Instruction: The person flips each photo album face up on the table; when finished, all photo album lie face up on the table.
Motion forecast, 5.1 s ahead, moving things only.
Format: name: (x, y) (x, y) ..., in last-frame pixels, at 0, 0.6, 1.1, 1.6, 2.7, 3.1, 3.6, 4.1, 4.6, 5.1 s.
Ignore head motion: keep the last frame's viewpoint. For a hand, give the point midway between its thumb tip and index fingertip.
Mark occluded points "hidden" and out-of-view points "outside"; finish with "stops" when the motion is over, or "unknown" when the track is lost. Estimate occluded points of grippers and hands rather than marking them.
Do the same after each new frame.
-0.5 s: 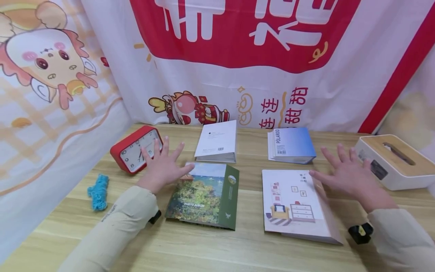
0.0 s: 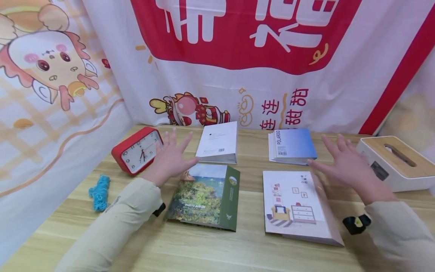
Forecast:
small white photo album: (218, 143) (218, 143) (218, 143) (218, 143) (220, 142) (223, 141) (228, 137) (232, 134) (229, 132) (227, 132)
left hand: (193, 145) (213, 137) (230, 138) (235, 144) (235, 152) (236, 149) (237, 138) (231, 131) (221, 131) (220, 131)
right hand: (311, 149) (283, 132) (261, 134) (249, 144) (242, 153) (242, 153) (242, 143) (240, 134) (233, 132) (230, 133)

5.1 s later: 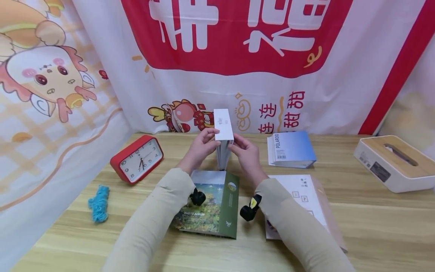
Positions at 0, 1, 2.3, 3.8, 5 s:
small white photo album: (224, 138) (221, 138) (222, 138) (217, 148) (217, 149)
left hand: (217, 136) (228, 140) (225, 134) (196, 156) (236, 132)
right hand: (227, 138) (222, 148) (229, 150) (227, 160) (277, 136)

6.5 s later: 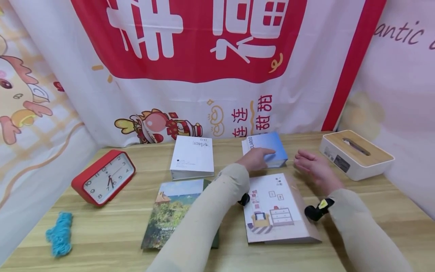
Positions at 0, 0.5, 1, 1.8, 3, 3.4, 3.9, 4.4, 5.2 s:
blue Polaroid photo album: (264, 150) (264, 151) (263, 147) (256, 140) (239, 139) (240, 140) (241, 140) (240, 140) (232, 140)
left hand: (269, 159) (264, 156) (266, 155) (255, 145) (231, 141) (241, 135) (244, 139) (245, 143) (234, 136)
right hand: (294, 155) (293, 157) (291, 155) (267, 142) (241, 142) (243, 140) (243, 151) stops

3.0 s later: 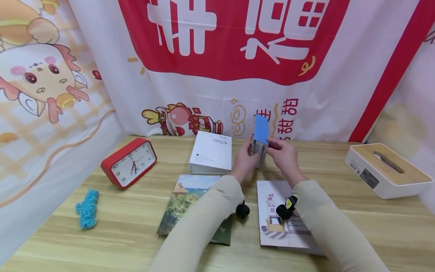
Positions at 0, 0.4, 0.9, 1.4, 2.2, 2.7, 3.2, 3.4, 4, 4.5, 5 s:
blue Polaroid photo album: (260, 141) (262, 142) (262, 141) (262, 141) (253, 141) (251, 146) (255, 150) stops
left hand: (252, 142) (263, 137) (266, 141) (267, 145) (255, 137) (246, 142) (243, 155) (243, 157) (243, 158) (238, 147) (219, 182)
right hand: (263, 143) (265, 142) (263, 153) (261, 156) (260, 154) (263, 153) (266, 159) (267, 162) (269, 162) (267, 155) (247, 174)

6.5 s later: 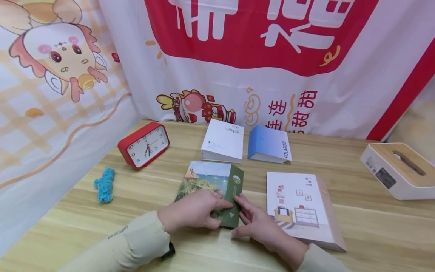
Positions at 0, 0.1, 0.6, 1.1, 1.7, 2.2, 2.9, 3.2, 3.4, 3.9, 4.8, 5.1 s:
green landscape-cover photo album: (209, 193) (209, 193) (215, 187) (221, 178) (225, 176) (222, 175) (218, 176) (216, 176) (215, 176) (214, 177) (210, 180) (207, 184)
left hand: (224, 213) (224, 213) (227, 205) (226, 193) (213, 186) (209, 185) (214, 191) (217, 190) (218, 187) (214, 188) (188, 187) (179, 192)
right hand: (229, 212) (229, 211) (234, 202) (233, 190) (227, 185) (222, 186) (221, 187) (220, 189) (218, 192) (216, 199) (216, 202) (212, 203)

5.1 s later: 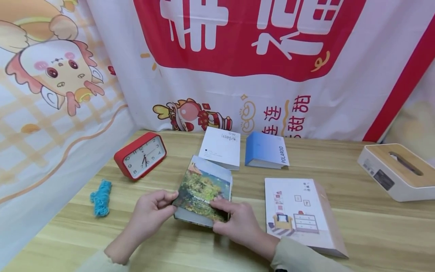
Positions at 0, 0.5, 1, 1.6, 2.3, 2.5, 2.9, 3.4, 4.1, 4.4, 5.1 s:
pink illustrated photo album: (302, 215) (302, 215) (302, 215) (302, 215) (302, 215) (302, 215) (302, 215) (302, 215) (302, 215) (301, 215) (305, 205)
left hand: (176, 201) (166, 207) (166, 206) (166, 205) (196, 188) (224, 191) (279, 203) (326, 226) (332, 241) (333, 245) (331, 222)
right hand: (209, 212) (200, 214) (199, 212) (202, 212) (264, 196) (282, 199) (316, 208) (335, 226) (338, 235) (334, 231) (336, 214)

